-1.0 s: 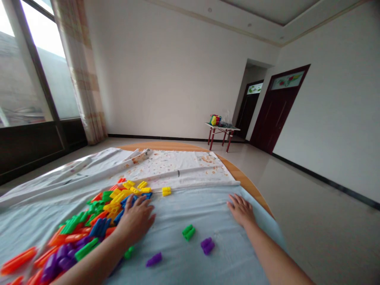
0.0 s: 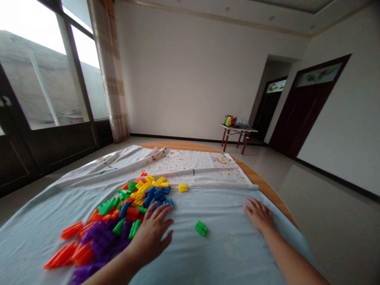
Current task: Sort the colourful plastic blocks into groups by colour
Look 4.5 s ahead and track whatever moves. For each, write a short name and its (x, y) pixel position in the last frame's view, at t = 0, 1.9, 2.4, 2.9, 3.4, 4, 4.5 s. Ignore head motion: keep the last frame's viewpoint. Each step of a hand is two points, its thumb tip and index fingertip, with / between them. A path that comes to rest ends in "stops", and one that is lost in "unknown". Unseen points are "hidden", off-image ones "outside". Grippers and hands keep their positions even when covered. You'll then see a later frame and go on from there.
pile of colourful plastic blocks: (119, 222) (140, 216) (131, 213) (131, 216) (120, 226) (101, 225) (95, 224)
green triple block: hidden hidden hidden hidden (73, 196) (40, 227) (40, 227)
blue plastic block: hidden hidden hidden hidden hidden (53, 245) (9, 278)
left hand: (170, 230)/(175, 225) (147, 176)/(144, 173) (145, 180)/(148, 177) (155, 188)/(159, 187) (138, 191)/(137, 193) (141, 223)/(149, 206) (161, 236)/(164, 218)
right hand: (246, 207)/(247, 199) (199, 194)/(202, 186) unknown

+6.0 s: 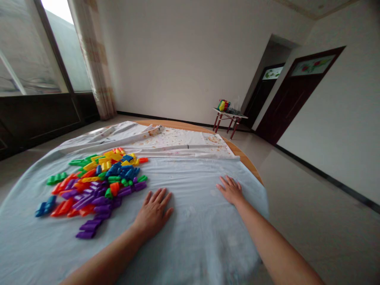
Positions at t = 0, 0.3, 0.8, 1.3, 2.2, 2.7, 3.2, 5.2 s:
left hand: (172, 209)/(172, 194) (175, 206)/(175, 192) (165, 197)/(166, 185) (170, 190)/(170, 182) (175, 190)/(180, 177) unknown

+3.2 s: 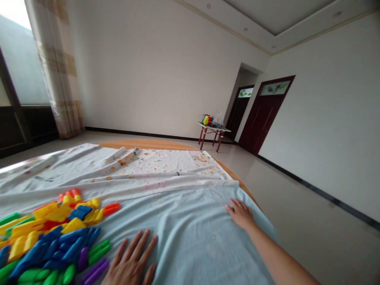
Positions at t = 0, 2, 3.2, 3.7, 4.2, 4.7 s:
pile of colourful plastic blocks: (50, 239) (50, 239) (25, 277) (28, 282) outside outside
left hand: (154, 268)/(159, 239) outside outside outside outside (37, 269)/(44, 267)
right hand: (227, 205)/(231, 199) (177, 276)/(187, 241) (167, 284)/(176, 251) (168, 284)/(175, 252) (170, 283)/(175, 253) (169, 280)/(175, 252)

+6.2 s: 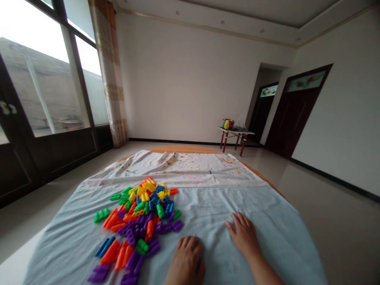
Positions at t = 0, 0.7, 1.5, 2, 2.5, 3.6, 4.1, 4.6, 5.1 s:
pile of colourful plastic blocks: (137, 223) (137, 223) (137, 223) (137, 223) (137, 223) (143, 222) (149, 219) (155, 214) (160, 215)
green triple block: (102, 215) (102, 215) (102, 215) (102, 215) (102, 215) (102, 215) (102, 215) (94, 221) (131, 222)
left hand: (201, 261)/(206, 251) (199, 256)/(204, 253) (191, 250)/(193, 262) unknown
right hand: (228, 222)/(233, 214) (230, 225)/(225, 223) (228, 235)/(234, 243) (228, 231)/(233, 240) (230, 230)/(236, 240) (90, 274)/(100, 247) (162, 247)/(162, 233) (90, 229)/(93, 214) (135, 227)/(134, 219)

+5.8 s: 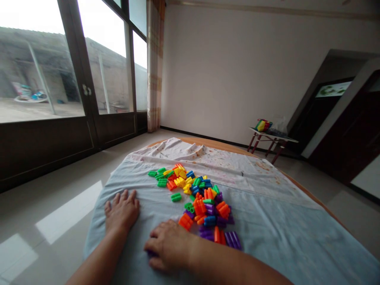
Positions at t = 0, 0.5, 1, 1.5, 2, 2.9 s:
pile of colourful plastic blocks: (199, 206) (193, 201) (193, 207) (203, 211) (193, 211) (200, 217)
left hand: (135, 199)/(134, 192) (138, 179)/(140, 177) (149, 179)/(149, 173) stops
right hand: (149, 267)/(148, 252) (156, 180)/(156, 174) (163, 190)/(164, 183) (196, 202)/(193, 198) (170, 171)/(174, 167) (197, 197)/(196, 196)

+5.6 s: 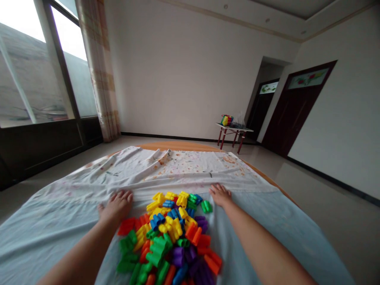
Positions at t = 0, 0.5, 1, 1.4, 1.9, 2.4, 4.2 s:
pile of colourful plastic blocks: (169, 237) (169, 237) (164, 259) (162, 252) (157, 248) (158, 253) (154, 266)
left hand: (132, 197)/(133, 192) (111, 229)/(112, 218) (145, 259)/(145, 237) outside outside/(177, 280) outside/(205, 284) (77, 270)/(90, 258)
right hand: (209, 190)/(212, 186) (225, 210)/(224, 201) (172, 261)/(181, 223) (204, 211)/(206, 201) (189, 199)/(189, 196) (190, 206)/(188, 202) (206, 259)/(202, 250)

